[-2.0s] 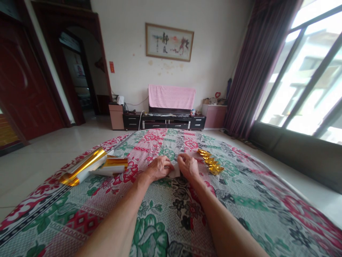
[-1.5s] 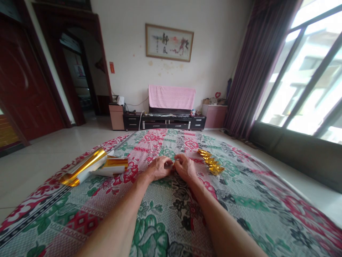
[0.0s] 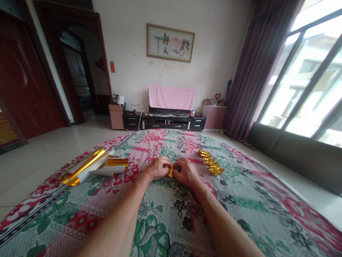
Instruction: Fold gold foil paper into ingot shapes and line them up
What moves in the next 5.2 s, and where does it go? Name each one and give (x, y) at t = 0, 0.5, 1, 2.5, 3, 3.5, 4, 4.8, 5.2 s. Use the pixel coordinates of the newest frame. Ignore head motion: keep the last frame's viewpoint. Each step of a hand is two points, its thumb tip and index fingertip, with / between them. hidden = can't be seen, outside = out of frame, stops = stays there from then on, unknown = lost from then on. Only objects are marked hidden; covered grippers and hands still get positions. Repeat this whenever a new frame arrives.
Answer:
left hand: (168, 168)/(173, 169) (168, 168)/(172, 169) (168, 171)/(172, 170) (166, 175)/(173, 165) (165, 174)/(172, 166) (161, 174)/(168, 171) (164, 171)/(166, 172) (166, 168)/(167, 169) (162, 166)/(165, 166)
right hand: (176, 170)/(173, 169) (176, 172)/(173, 168) (175, 175)/(173, 167) (173, 165)/(175, 166) (176, 175)/(168, 174) (178, 177)/(169, 175) (177, 179)/(171, 177) (177, 179)/(172, 176) (174, 171)/(170, 174)

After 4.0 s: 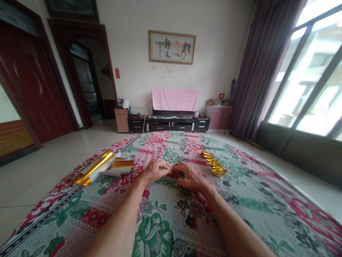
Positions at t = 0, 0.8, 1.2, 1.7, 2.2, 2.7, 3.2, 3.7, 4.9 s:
left hand: (167, 172)/(169, 173) (169, 169)/(171, 170) (165, 167)/(168, 167) (164, 174)/(168, 171) (161, 172)/(168, 170) (169, 175)/(173, 174) (168, 173)/(172, 175) (159, 174)/(168, 171) (166, 175)/(168, 175)
right hand: (180, 180)/(174, 178) (180, 180)/(175, 176) (177, 172)/(173, 175) (176, 175)/(173, 175) stops

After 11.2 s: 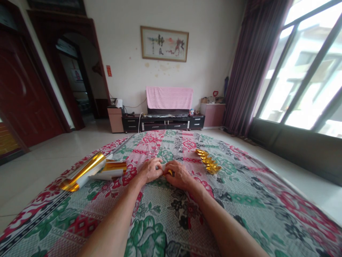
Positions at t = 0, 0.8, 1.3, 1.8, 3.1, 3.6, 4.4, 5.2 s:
left hand: (161, 170)/(161, 173) (160, 170)/(162, 171) (158, 169)/(163, 169) (161, 171)/(163, 168) (162, 166)/(163, 166) (158, 164)/(159, 165) (158, 165)/(161, 166) (161, 169)/(167, 171)
right hand: (168, 176)/(165, 175) (166, 173)/(165, 174) (166, 172)/(165, 174) (165, 174)/(165, 174) (172, 176)/(163, 167) (171, 173)/(166, 174) (173, 169)/(167, 165) (172, 169)/(167, 165)

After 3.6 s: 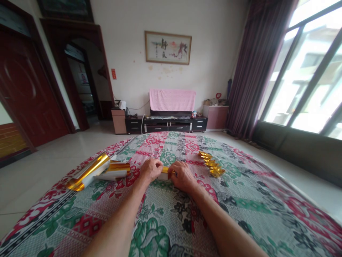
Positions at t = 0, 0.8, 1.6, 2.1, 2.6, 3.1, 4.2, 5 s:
left hand: (161, 166)/(162, 167) (161, 167)/(164, 168) (164, 171)/(170, 173) (165, 171)/(170, 173) (165, 172)/(170, 173) (165, 173)/(170, 173) (163, 177)/(168, 174) (165, 173)/(167, 177)
right hand: (174, 175)/(169, 176) (176, 171)/(170, 167) (174, 172)/(170, 167) (175, 178)/(169, 175) (171, 180)/(167, 175) (171, 184)/(167, 174) (171, 176)/(167, 173) (174, 177)/(169, 177)

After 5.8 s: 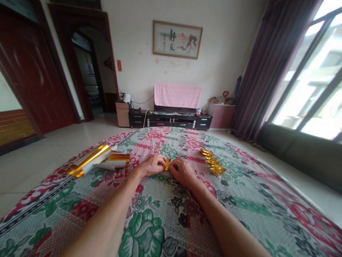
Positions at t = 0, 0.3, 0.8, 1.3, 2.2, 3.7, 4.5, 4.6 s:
small gold foil paper with white backing: (167, 165) (167, 165) (167, 165) (167, 165) (168, 166) (168, 167) (167, 171) (167, 172)
left hand: (164, 168)/(166, 170) (163, 168)/(166, 170) (163, 168)/(166, 171) (165, 168)/(166, 170) (166, 168)/(168, 169) (164, 163)/(171, 163) (166, 167)/(167, 166) (166, 167)/(166, 166)

